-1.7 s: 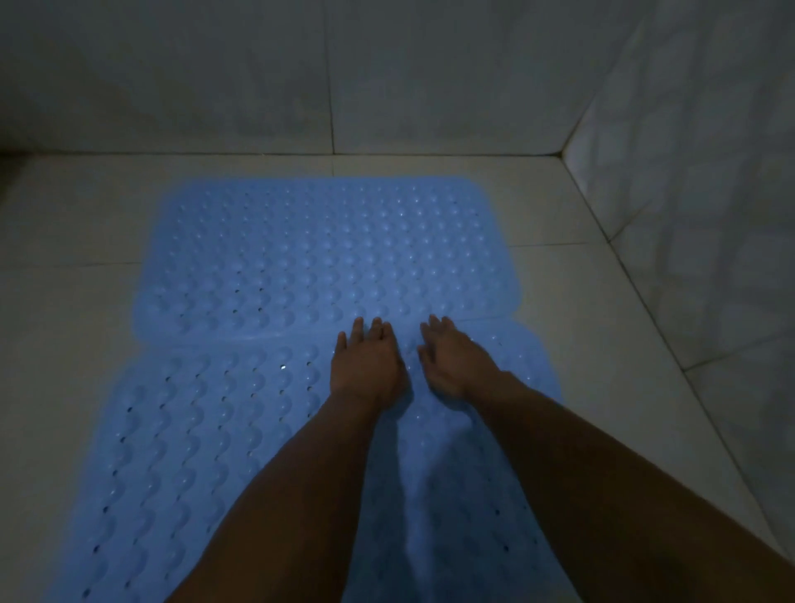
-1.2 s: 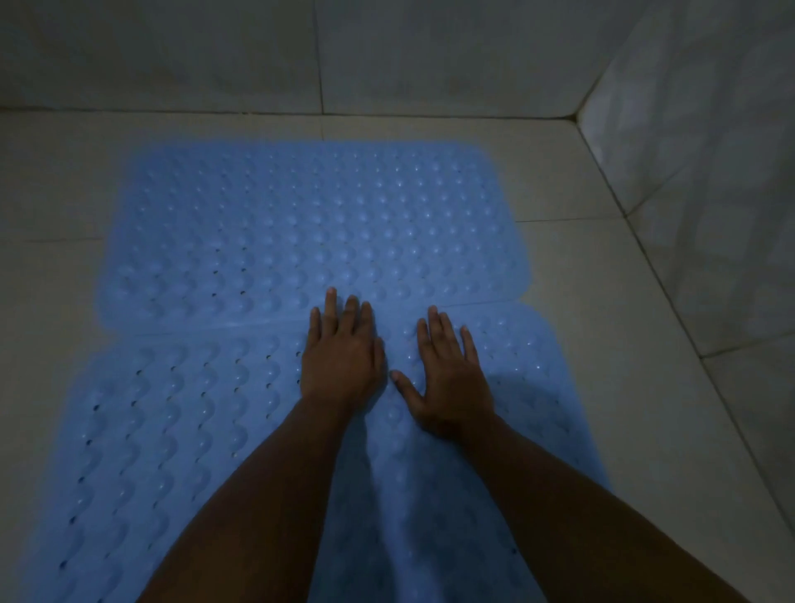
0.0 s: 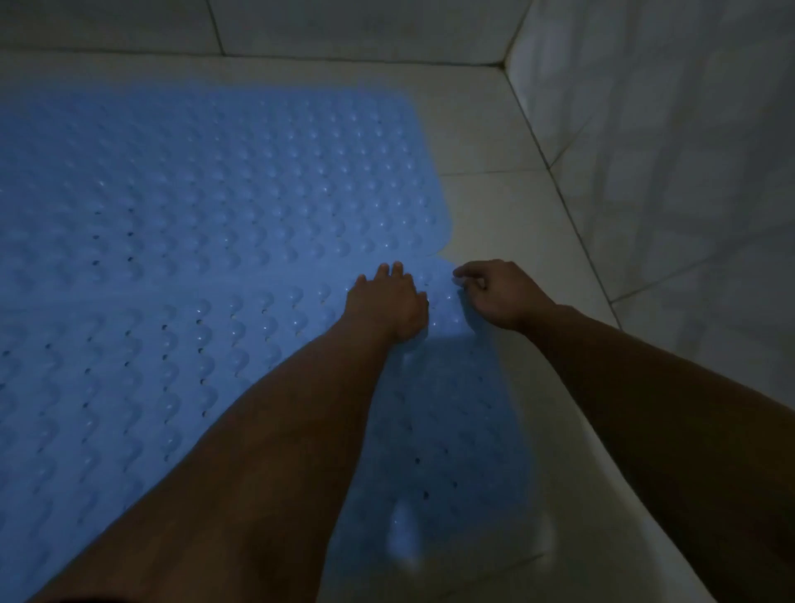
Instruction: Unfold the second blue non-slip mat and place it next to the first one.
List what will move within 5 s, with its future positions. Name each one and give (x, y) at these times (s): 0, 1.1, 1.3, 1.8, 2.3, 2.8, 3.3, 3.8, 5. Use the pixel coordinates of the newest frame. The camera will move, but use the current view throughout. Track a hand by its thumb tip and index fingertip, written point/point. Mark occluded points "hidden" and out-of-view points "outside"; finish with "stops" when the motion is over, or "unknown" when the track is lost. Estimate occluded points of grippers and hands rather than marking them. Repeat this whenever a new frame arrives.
left hand: (420, 292)/(403, 273) (367, 292)/(357, 257) (355, 298)/(343, 260) (341, 329)/(326, 289) (419, 354)/(390, 304) (417, 348)/(391, 304) (269, 333)/(259, 302) (266, 333)/(259, 301) (205, 349)/(201, 298)
right hand: (465, 278)/(458, 275) (404, 294)/(430, 270) (377, 346)/(402, 297) (363, 364)/(399, 304) (420, 267)/(407, 262) (410, 274)/(400, 272) (305, 365)/(337, 314) (292, 356)/(336, 307) (253, 344)/(272, 309)

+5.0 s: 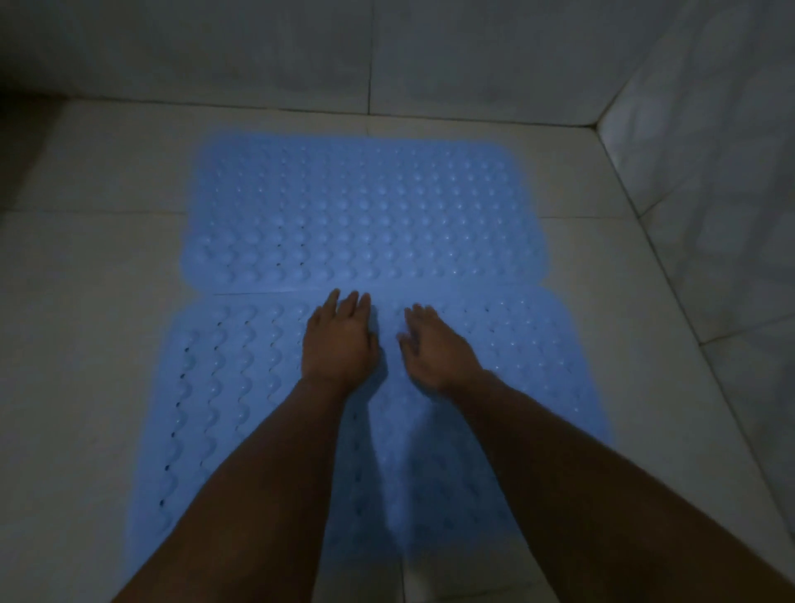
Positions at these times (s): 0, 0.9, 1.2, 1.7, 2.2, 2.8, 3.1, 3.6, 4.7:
left hand: (368, 337)/(360, 299) (361, 337)/(352, 299) (405, 358)/(375, 320) (407, 351)/(377, 316) (275, 338)/(268, 310) (247, 337)/(239, 311) (308, 350)/(293, 319) (324, 360)/(299, 323) (172, 354)/(165, 328)
right hand: (399, 338)/(408, 314) (385, 304)/(399, 313) (396, 295)/(395, 296) (409, 291)/(410, 294) (297, 366)/(321, 328) (273, 370)/(318, 322) (302, 306)/(323, 288) (334, 316)/(333, 300) (205, 393)/(254, 333)

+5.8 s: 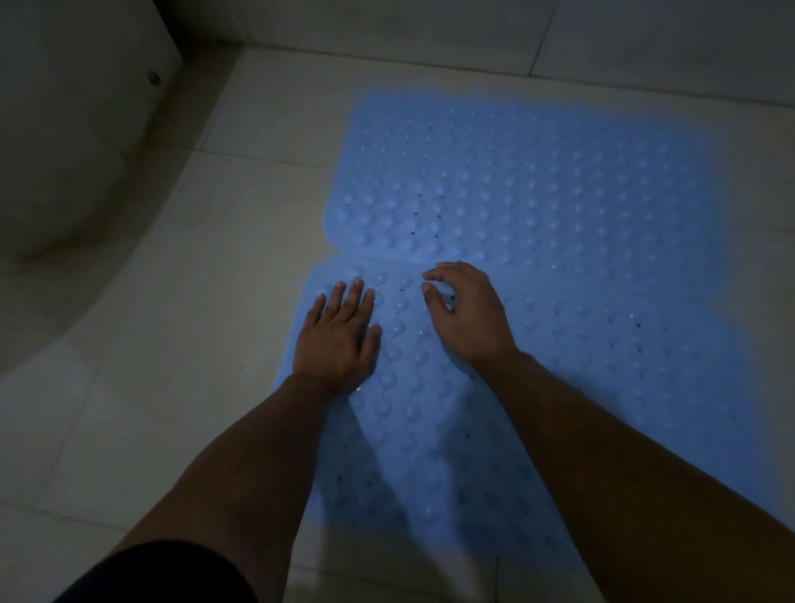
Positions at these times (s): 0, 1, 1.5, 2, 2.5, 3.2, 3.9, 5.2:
left hand: (375, 329)/(367, 295) (388, 379)/(366, 322) (333, 343)/(333, 315) (324, 328)/(322, 302) (487, 407)/(465, 349) (491, 382)/(476, 346) (457, 362)/(452, 327) (584, 379)/(567, 356)
right hand: (429, 287)/(427, 280) (425, 310)/(424, 307) (360, 379)/(396, 339) (361, 358)/(391, 338) (502, 319)/(494, 322) (520, 316)/(516, 322) (468, 397)/(500, 352) (631, 368)/(616, 359)

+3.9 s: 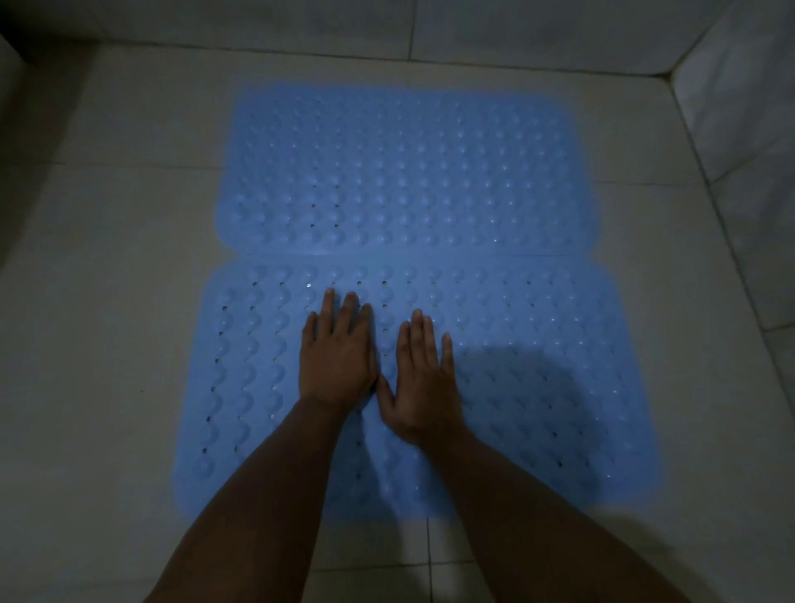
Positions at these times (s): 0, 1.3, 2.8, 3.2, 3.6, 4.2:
left hand: (366, 343)/(360, 311) (479, 338)/(466, 321) (596, 390)/(563, 336) (580, 347)/(566, 312) (553, 356)/(544, 327) (551, 345)/(529, 317)
right hand: (382, 375)/(407, 327) (515, 320)/(507, 316) (610, 300)/(606, 297) (596, 348)/(598, 322) (560, 382)/(594, 335) (565, 413)/(605, 366)

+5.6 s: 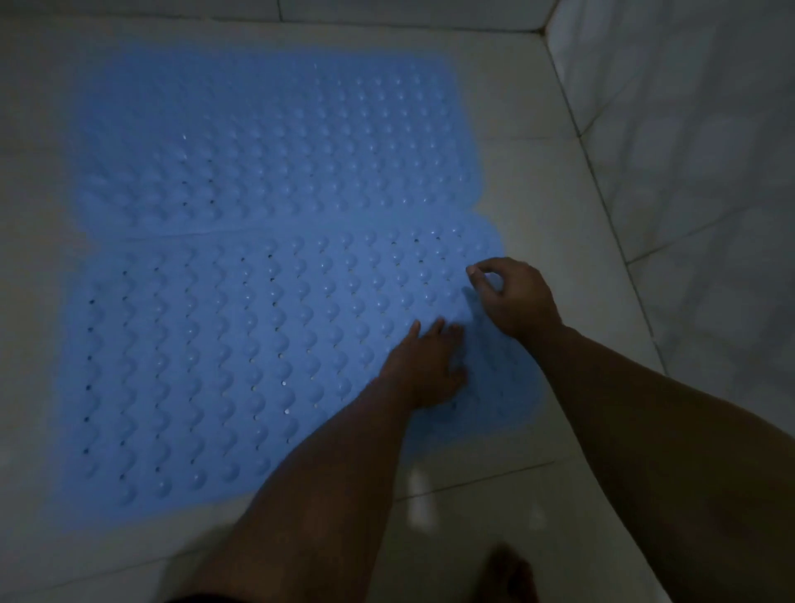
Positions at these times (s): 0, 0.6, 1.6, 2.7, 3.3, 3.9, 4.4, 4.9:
left hand: (466, 369)/(460, 324) (358, 335)/(353, 301) (411, 391)/(386, 338) (240, 348)/(238, 314) (319, 390)/(308, 346) (347, 405)/(321, 348) (207, 383)/(205, 348) (197, 366)/(189, 336)
right hand: (473, 269)/(475, 272) (376, 374)/(402, 327) (402, 268)/(405, 277) (281, 394)/(326, 332) (307, 296)/(329, 302) (307, 304)/(317, 311) (244, 400)/(260, 352) (218, 427)/(263, 359)

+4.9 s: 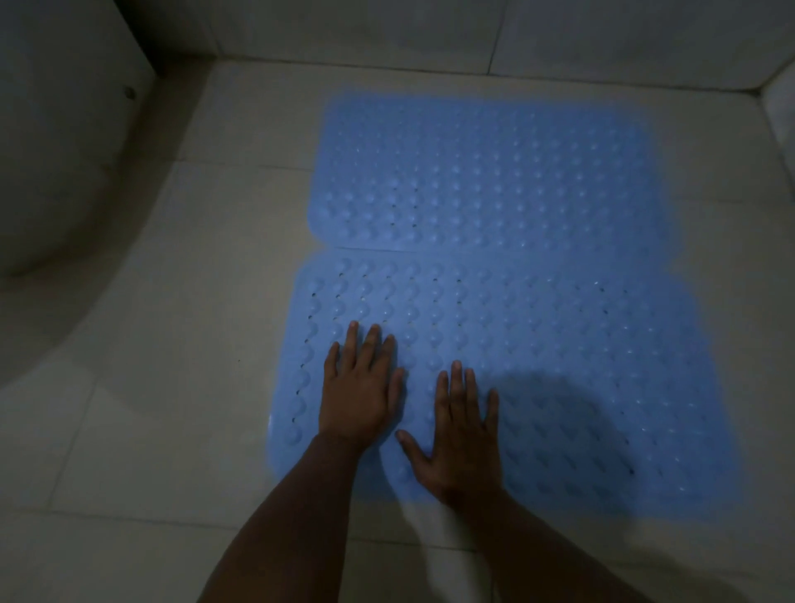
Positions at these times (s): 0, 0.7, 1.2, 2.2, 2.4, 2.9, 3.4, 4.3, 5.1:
left hand: (397, 371)/(385, 341) (464, 427)/(441, 367) (468, 423)/(440, 366) (304, 386)/(296, 354) (311, 389)/(306, 359) (391, 416)/(358, 363) (363, 382)/(353, 357) (260, 384)/(255, 355) (351, 407)/(316, 358)
right hand: (404, 431)/(446, 376) (462, 339)/(460, 331) (469, 332)/(465, 327) (329, 434)/(374, 373) (340, 416)/(370, 371) (405, 338)/(401, 329) (396, 353)/(393, 351) (283, 431)/(318, 371) (395, 340)/(390, 333)

